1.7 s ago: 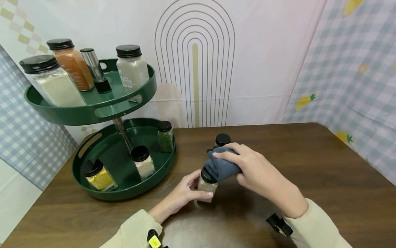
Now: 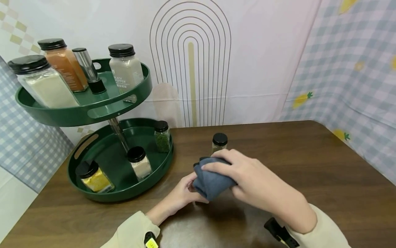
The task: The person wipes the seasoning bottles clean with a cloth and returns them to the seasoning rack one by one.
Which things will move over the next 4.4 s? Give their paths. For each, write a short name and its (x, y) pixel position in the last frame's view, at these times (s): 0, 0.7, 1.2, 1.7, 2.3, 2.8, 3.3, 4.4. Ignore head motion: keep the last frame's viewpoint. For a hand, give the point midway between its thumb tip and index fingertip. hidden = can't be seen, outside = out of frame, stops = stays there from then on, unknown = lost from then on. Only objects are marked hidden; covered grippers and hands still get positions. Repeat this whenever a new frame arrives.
beige seasoning bottle with black lid: (205, 184) (203, 181) (199, 185) (207, 184) (206, 189) (210, 186) (201, 190) (201, 195)
blue-gray cloth: (213, 178) (233, 155) (215, 181) (234, 172) (214, 173) (228, 163) (212, 168) (209, 173)
left hand: (213, 183) (210, 177) (210, 178) (214, 184) (217, 185) (216, 188) (210, 177) (208, 174)
right hand: (222, 171) (238, 152) (222, 176) (240, 166) (222, 168) (235, 160) (222, 163) (219, 167)

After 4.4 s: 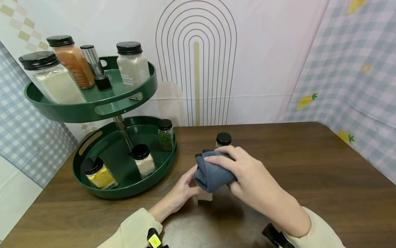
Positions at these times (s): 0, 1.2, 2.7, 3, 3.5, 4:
beige seasoning bottle with black lid: (204, 194) (206, 197) (207, 196) (209, 188) (210, 184) (211, 190)
blue-gray cloth: (213, 172) (210, 175) (212, 172) (221, 165) (236, 154) (215, 168)
left hand: (211, 173) (210, 176) (215, 181) (216, 180) (217, 181) (219, 181)
right hand: (224, 166) (220, 169) (219, 169) (230, 162) (243, 151) (225, 165)

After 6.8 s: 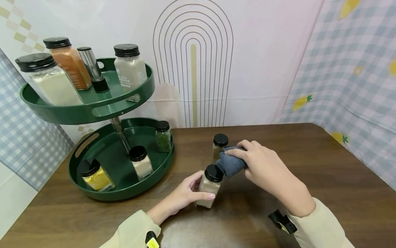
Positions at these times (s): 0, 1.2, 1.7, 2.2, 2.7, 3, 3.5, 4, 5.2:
beige seasoning bottle with black lid: (210, 187) (210, 186) (205, 192) (205, 184) (201, 186) (204, 185) (199, 173) (203, 177) (201, 172)
blue-gray cloth: (231, 163) (236, 160) (218, 176) (233, 170) (213, 168) (207, 169) (222, 180) (227, 165) (235, 164)
left hand: (216, 186) (215, 186) (214, 181) (212, 179) (209, 174) (204, 173) (202, 170) (206, 173) (202, 167)
right hand: (239, 157) (243, 156) (229, 170) (238, 163) (222, 162) (215, 166) (232, 176) (232, 160) (240, 158)

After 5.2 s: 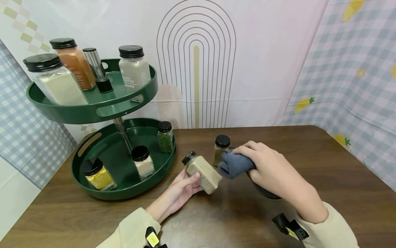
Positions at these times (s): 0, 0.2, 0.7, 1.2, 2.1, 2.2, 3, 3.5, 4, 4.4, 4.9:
beige seasoning bottle with black lid: (202, 172) (210, 181) (203, 170) (205, 171) (202, 173) (203, 174) (209, 183) (209, 174) (210, 179) (208, 174) (216, 192)
blue-gray cloth: (236, 165) (220, 165) (221, 177) (237, 169) (221, 179) (225, 184) (216, 173) (241, 184) (214, 180) (231, 198) (214, 175)
right hand: (241, 159) (226, 160) (229, 174) (242, 167) (229, 175) (234, 179) (225, 170) (247, 177) (222, 176) (236, 189) (223, 169)

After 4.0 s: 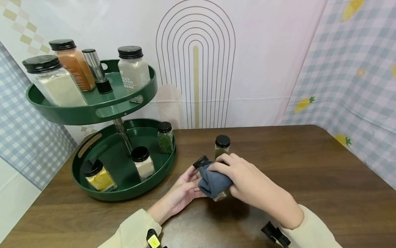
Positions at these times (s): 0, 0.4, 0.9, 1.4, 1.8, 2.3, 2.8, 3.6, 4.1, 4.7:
beige seasoning bottle with black lid: (210, 179) (208, 174) (216, 192) (206, 172) (210, 183) (205, 176) (209, 177) (205, 172) stops
blue-gray cloth: (214, 180) (231, 198) (214, 176) (222, 192) (223, 175) (222, 185) (241, 191) (227, 189) (230, 168) (218, 180)
right hand: (222, 176) (236, 190) (223, 170) (229, 186) (232, 170) (231, 180) (245, 183) (234, 185) (234, 164) (225, 177)

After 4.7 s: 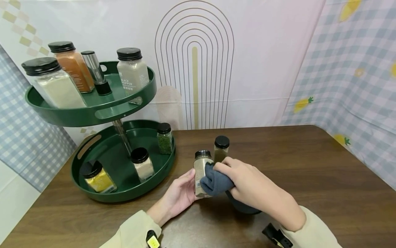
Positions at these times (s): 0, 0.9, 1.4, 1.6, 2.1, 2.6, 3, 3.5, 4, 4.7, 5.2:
beige seasoning bottle with black lid: (202, 174) (204, 173) (204, 172) (209, 180) (205, 174) (207, 177) (212, 190) (208, 173) (212, 188) (208, 177) (197, 177)
blue-gray cloth: (217, 180) (218, 176) (229, 177) (219, 166) (223, 187) (230, 175) (214, 172) (219, 200) (218, 181) (222, 206) (205, 181)
left hand: (201, 169) (202, 168) (200, 166) (202, 170) (200, 168) (202, 171) (205, 176) (203, 173) (205, 175) (203, 171) (200, 167)
right hand: (224, 178) (223, 175) (235, 173) (227, 164) (230, 185) (232, 172) (223, 170) (223, 195) (225, 176) (229, 195) (212, 180)

